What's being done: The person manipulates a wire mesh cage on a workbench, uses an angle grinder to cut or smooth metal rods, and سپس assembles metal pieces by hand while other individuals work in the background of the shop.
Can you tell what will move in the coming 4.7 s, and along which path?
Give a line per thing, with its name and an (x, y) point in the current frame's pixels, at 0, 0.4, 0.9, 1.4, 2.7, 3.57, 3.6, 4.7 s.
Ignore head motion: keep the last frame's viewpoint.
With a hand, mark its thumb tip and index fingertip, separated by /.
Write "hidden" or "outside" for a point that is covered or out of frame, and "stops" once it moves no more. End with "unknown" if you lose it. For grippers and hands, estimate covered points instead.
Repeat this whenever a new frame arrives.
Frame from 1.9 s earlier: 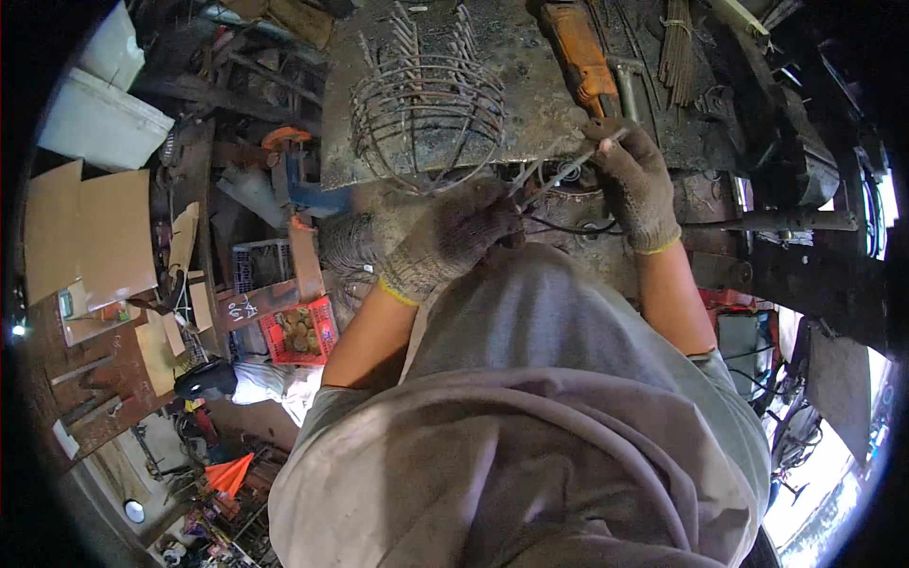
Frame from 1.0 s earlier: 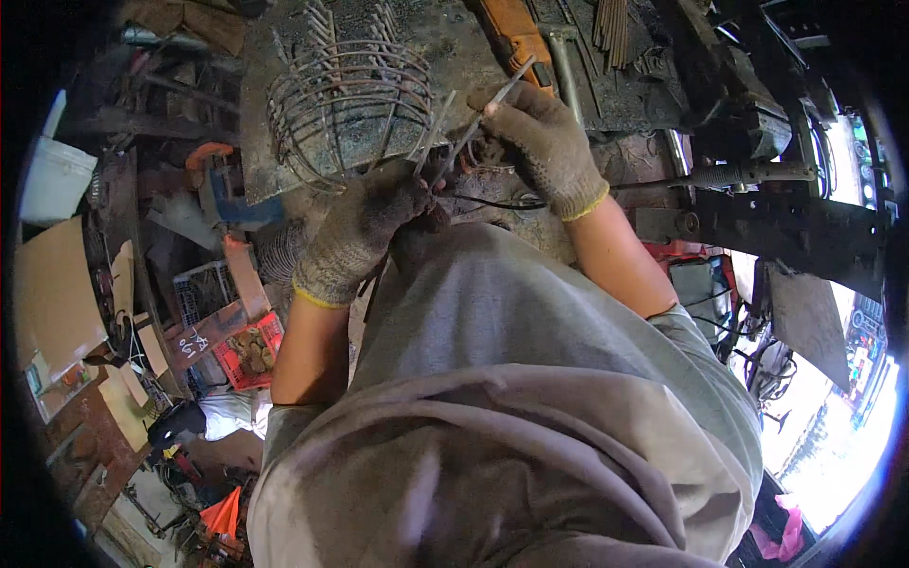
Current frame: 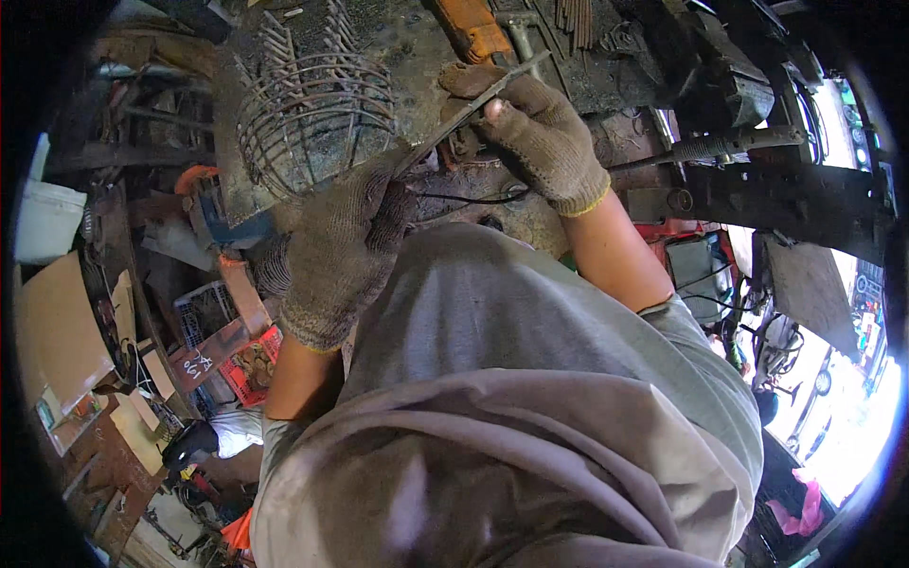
long curved metal rod: (462, 116) (500, 83) (453, 133) (428, 147) (450, 104) (461, 167) (460, 169) (377, 102)
thin curved metal rod: (432, 145) (413, 144) (399, 159) (398, 156) hidden (261, 63) (260, 70) (232, 90)
left hand: (400, 193)/(396, 156) (396, 196)/(394, 147) (386, 199)/(382, 150) (381, 193)/(379, 157) (220, 173)/(216, 144) (277, 33)/(274, 32) (275, 36)/(273, 31) (349, 177)/(352, 146)
right hand: (484, 108)/(451, 90) (499, 82)/(463, 68) (452, 155)/(432, 116) (420, 173)/(405, 135) (433, 110)/(434, 99) (518, 127)/(517, 118) (517, 127)/(516, 119) (497, 90)/(520, 73)

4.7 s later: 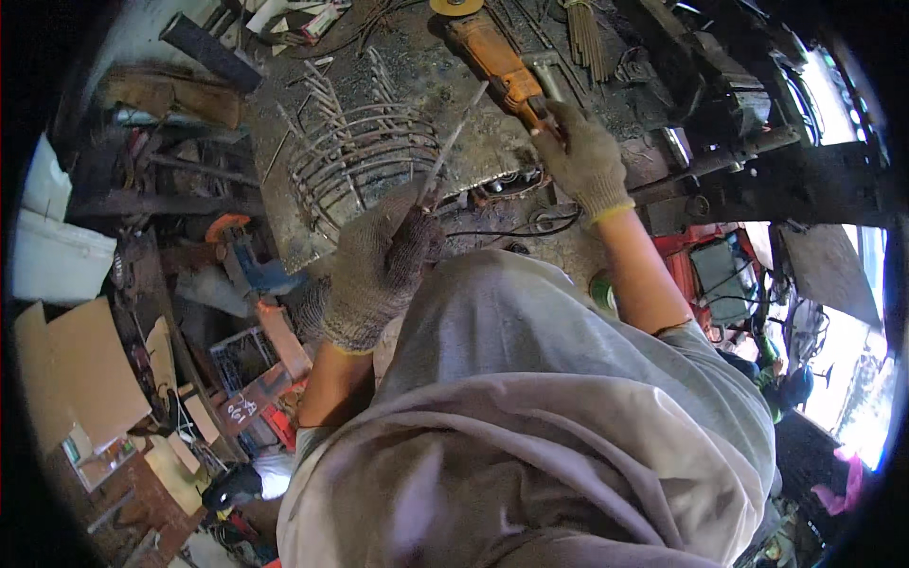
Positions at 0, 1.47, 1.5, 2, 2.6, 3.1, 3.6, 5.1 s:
orange angle grinder: (493, 60) (485, 64) (479, 70) (401, 145) (360, 172) (367, 161) (402, 138) (527, 115)
long curved metal rod: (443, 153) (472, 223) (481, 230) (463, 156) hidden hidden (461, 162) hidden
left hand: (425, 223)/(423, 194) (516, 183)/(497, 172) (518, 176)/(503, 165) (480, 208)/(455, 171) (444, 229)/(413, 199) (437, 218)/(410, 182) (497, 211)/(460, 166) (564, 240)/(548, 189)
right hand: (538, 134)/(553, 115) (547, 201)/(562, 156) (548, 206)/(564, 160) (520, 265)/(515, 211) (500, 274)/(493, 214) (499, 269)/(494, 209) (508, 261)/(513, 167) (528, 183)/(555, 115)

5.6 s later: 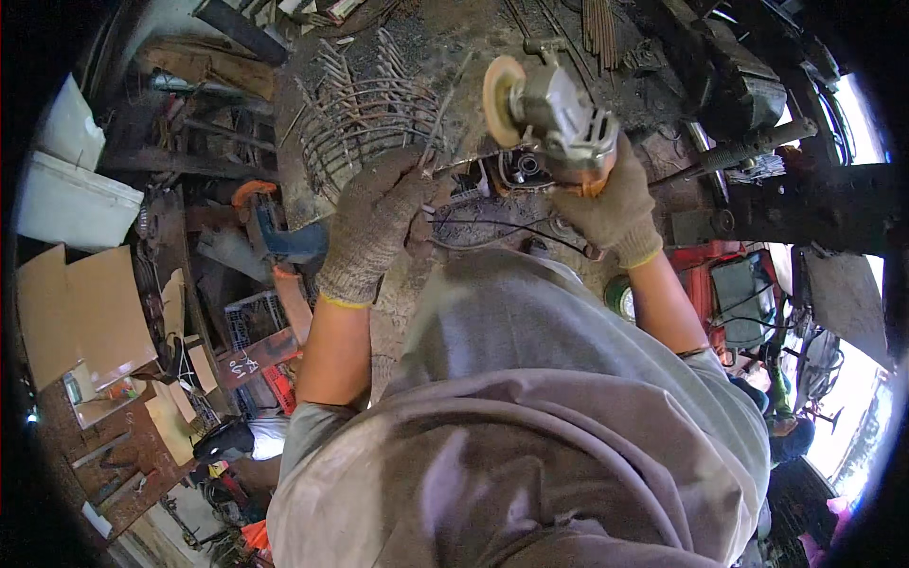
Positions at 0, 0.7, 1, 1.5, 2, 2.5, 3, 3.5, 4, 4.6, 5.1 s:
orange angle grinder: (571, 135) (515, 160) (508, 161) (519, 154) (518, 155) (494, 167) (503, 150) (481, 179) (488, 161) (496, 152) (483, 173)
long curved metal rod: (435, 131) (410, 153) (405, 158) (403, 137) (414, 134) (409, 138) (400, 151) (406, 141) (396, 155) (394, 153) (405, 137)
left hand: (429, 175)/(433, 163) (410, 180)/(412, 154) (407, 180)/(413, 158) (389, 187)/(392, 176) (403, 184)/(408, 187) (403, 183)/(399, 176) (393, 201)/(390, 181) (392, 197)/(388, 181) (387, 200)/(382, 194) (390, 196)/(388, 200) (389, 201)/(389, 193)
right hand: (553, 190)/(586, 123) (512, 205)/(527, 148) (511, 203)/(524, 147) (514, 202)/(532, 143) (510, 209)/(530, 150) (500, 205)/(518, 145) (498, 195)/(515, 140) (492, 211)/(503, 149) (492, 211)/(510, 150) (495, 197)/(506, 140) (494, 207)/(511, 145)

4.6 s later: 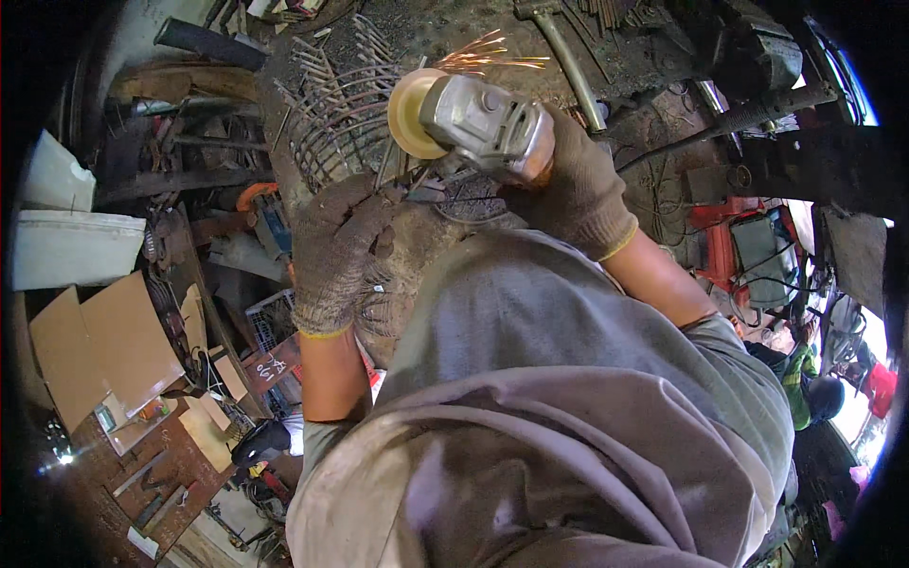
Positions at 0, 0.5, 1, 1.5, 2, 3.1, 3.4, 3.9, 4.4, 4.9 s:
orange angle grinder: (500, 133) (489, 158) (497, 154) (506, 135) (490, 168) (512, 147) (509, 141) (498, 165) (511, 147) (515, 134)
long curved metal rod: (389, 148) (399, 128) (403, 121) (392, 156) (403, 134) (404, 143) (397, 149) (397, 141) stops
left hand: (391, 196)/(390, 199) (390, 200)/(390, 190) (396, 201)/(389, 188) (387, 204)/(374, 186) (395, 203)/(394, 197) (396, 206)/(392, 184) (394, 203)/(390, 190) (387, 208)/(388, 194) (387, 207)/(391, 197) (384, 215)/(387, 194)
right hand: (505, 182)/(510, 119) (505, 193)/(516, 125) (508, 197)/(518, 126) (508, 184)/(514, 120) (505, 197)/(510, 142) (515, 199)/(522, 133) (513, 196)/(522, 124) (509, 203)/(513, 142) (515, 195)/(523, 125) (517, 194)/(521, 122)

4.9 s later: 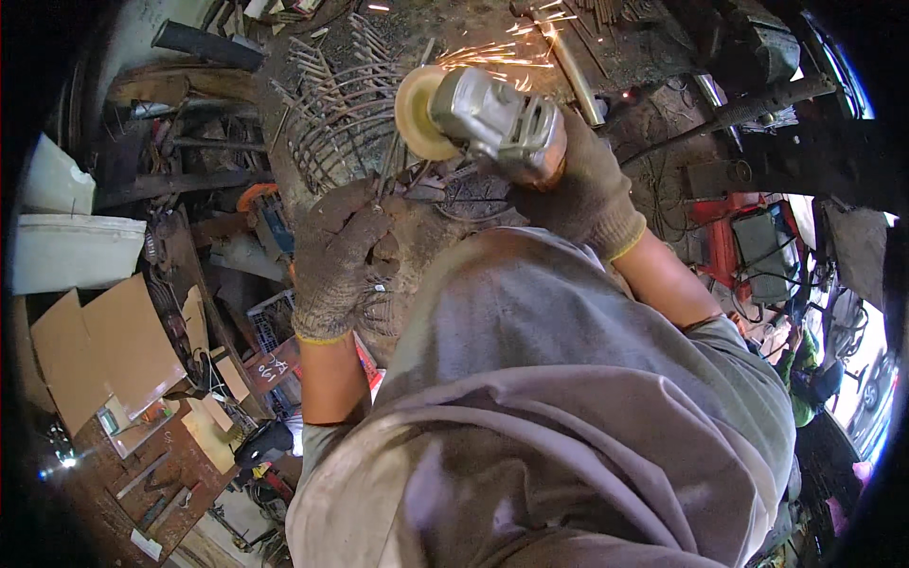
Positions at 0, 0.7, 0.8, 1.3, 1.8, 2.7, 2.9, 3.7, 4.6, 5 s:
orange angle grinder: (511, 129) (501, 146) (494, 150) (493, 147) (503, 128) (498, 140) (498, 152) (523, 138) (488, 178) (493, 171)
right hand: (515, 190)/(517, 117) (510, 193)/(517, 118) (507, 196)/(516, 123) (507, 188)/(517, 116) (509, 186)/(517, 110) (503, 188)/(514, 118) (503, 193)/(517, 127) (520, 191)/(519, 133) (505, 223)/(505, 144) (509, 202)/(509, 140)

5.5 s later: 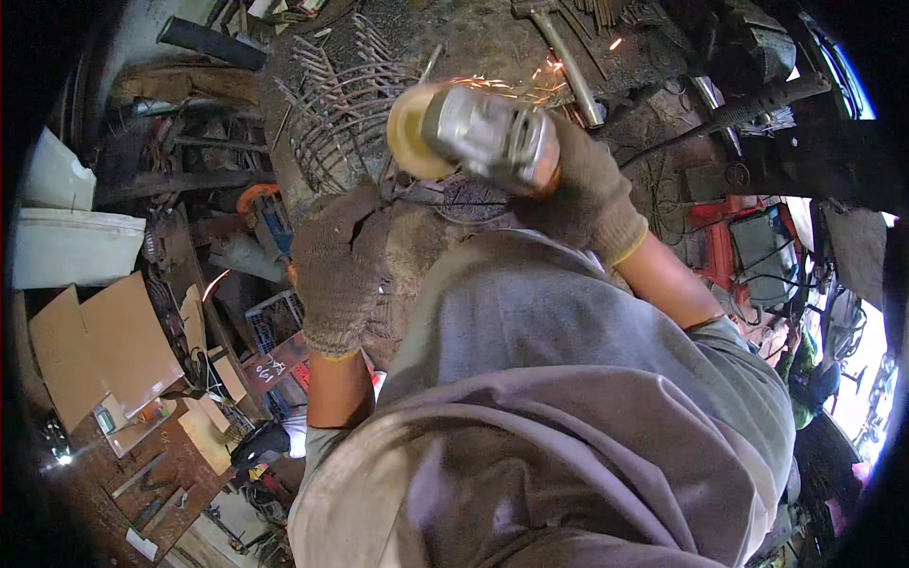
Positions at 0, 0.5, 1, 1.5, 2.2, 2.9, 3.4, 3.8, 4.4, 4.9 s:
orange angle grinder: (503, 142) (555, 111) (510, 153) (501, 157) (574, 104) (604, 123) (610, 114) (581, 65) (525, 38) (487, 25)
long curved metal rod: (399, 136) (396, 132) (399, 139) (397, 147) (368, 130) (333, 175) (323, 168) (433, 123) hidden hidden
left hand: (381, 219)/(373, 195) (378, 217)/(364, 198) (384, 205)/(354, 185) (369, 220)/(360, 200) (375, 204)/(359, 186) (319, 173)/(296, 146) (331, 158)/(310, 142) (478, 155)/(460, 118) (522, 136)/(543, 140) (545, 142)/(528, 125)
right hand: (516, 189)/(530, 114) (547, 172)/(575, 108) (517, 204)/(523, 135) (513, 206)/(520, 131) (559, 156)/(596, 101) (579, 165)/(607, 118) (583, 142)/(609, 102) (597, 14)/outside outside (455, 26)/(496, 1)

